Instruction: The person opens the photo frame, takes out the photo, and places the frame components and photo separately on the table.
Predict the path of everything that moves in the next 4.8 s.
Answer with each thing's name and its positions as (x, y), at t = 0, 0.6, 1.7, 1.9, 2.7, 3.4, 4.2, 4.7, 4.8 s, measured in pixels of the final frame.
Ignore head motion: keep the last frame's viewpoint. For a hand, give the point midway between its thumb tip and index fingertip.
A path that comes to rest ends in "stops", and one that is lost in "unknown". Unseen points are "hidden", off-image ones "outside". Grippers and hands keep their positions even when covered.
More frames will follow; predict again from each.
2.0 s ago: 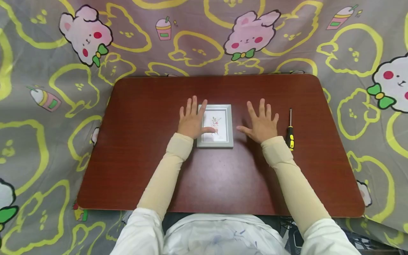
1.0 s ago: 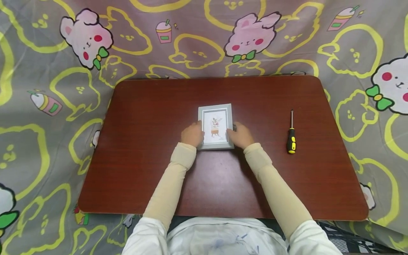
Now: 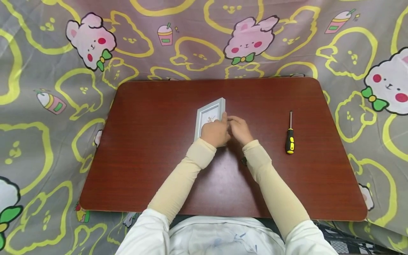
white photo frame: (211, 120) (212, 113) (220, 113) (221, 114) (223, 117) (224, 127) stops
black and yellow screwdriver: (290, 134) (290, 134) (290, 134) (290, 134) (290, 134) (290, 134) (290, 134) (287, 131) (281, 129)
left hand: (226, 123) (220, 116) (211, 109) (208, 109) (205, 116) (207, 127) (211, 127) (211, 132) (211, 132)
right hand: (228, 121) (213, 130) (228, 123) (231, 118) (237, 117) (236, 126) (273, 123) (289, 136) (284, 134)

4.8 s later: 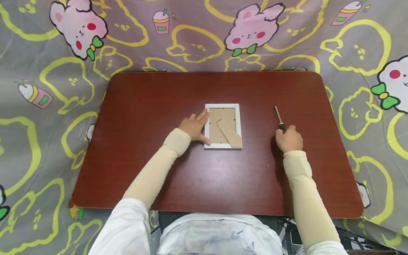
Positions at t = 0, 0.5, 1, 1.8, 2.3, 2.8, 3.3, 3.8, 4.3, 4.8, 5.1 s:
white photo frame: (223, 126) (223, 124) (224, 119) stops
black and yellow screwdriver: (283, 127) (243, 130) (228, 134) (225, 134) (228, 131) (237, 116) (237, 108) (236, 108) (231, 107) (222, 105) (217, 105)
left hand: (210, 128) (210, 127) (211, 122) stops
right hand: (285, 131) (245, 134) (229, 137) (226, 138) (229, 136) (240, 121) (242, 112) (242, 111) (239, 109) (229, 106) (222, 104)

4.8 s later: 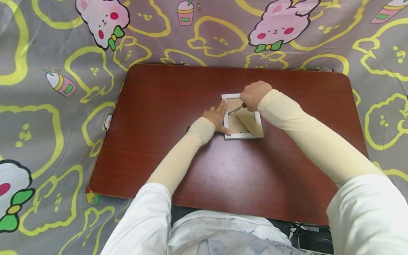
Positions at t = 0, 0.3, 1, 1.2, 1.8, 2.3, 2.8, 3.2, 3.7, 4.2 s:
black and yellow screwdriver: (245, 105) (240, 105) (246, 105) (254, 107) (267, 94) (249, 104) (246, 105) (241, 104) (246, 107) (247, 112)
right hand: (250, 105) (243, 103) (252, 107) (258, 109) (268, 72) (248, 81) (244, 81) (236, 80) (242, 84) (239, 100)

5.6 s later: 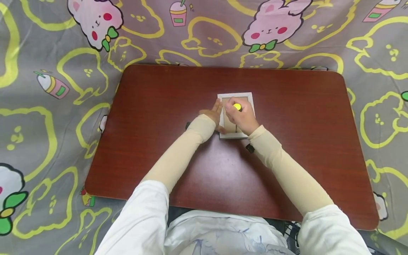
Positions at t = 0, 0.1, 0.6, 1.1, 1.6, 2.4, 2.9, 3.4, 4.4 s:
black and yellow screwdriver: (237, 116) (238, 117) (244, 115) (262, 116) (264, 124) (263, 120) (249, 108) (243, 116) (244, 100)
right hand: (227, 109) (228, 111) (239, 103) (280, 98) (286, 112) (283, 108) (250, 101) (238, 119) (241, 102)

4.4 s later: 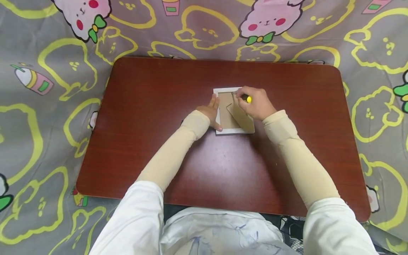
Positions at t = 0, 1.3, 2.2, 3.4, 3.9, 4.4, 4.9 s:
black and yellow screwdriver: (242, 96) (241, 79) (244, 121) (256, 129) stops
right hand: (238, 97) (235, 69) (230, 135) (253, 131) (254, 129) (256, 130) (258, 127)

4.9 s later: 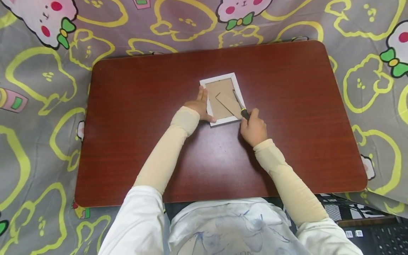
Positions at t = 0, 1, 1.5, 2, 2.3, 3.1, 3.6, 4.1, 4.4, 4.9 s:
black and yellow screwdriver: (245, 113) (243, 114) (245, 114) (246, 114) (246, 113) (292, 94) (287, 97) (290, 100) stops
left hand: (210, 104) (210, 105) (211, 105) (212, 105) (212, 105) (212, 107) (211, 107) (212, 106) (212, 106) (241, 101)
right hand: (247, 115) (244, 119) (244, 119) (243, 120) (242, 118) (294, 97) (286, 97) (241, 107) (243, 105) (239, 99)

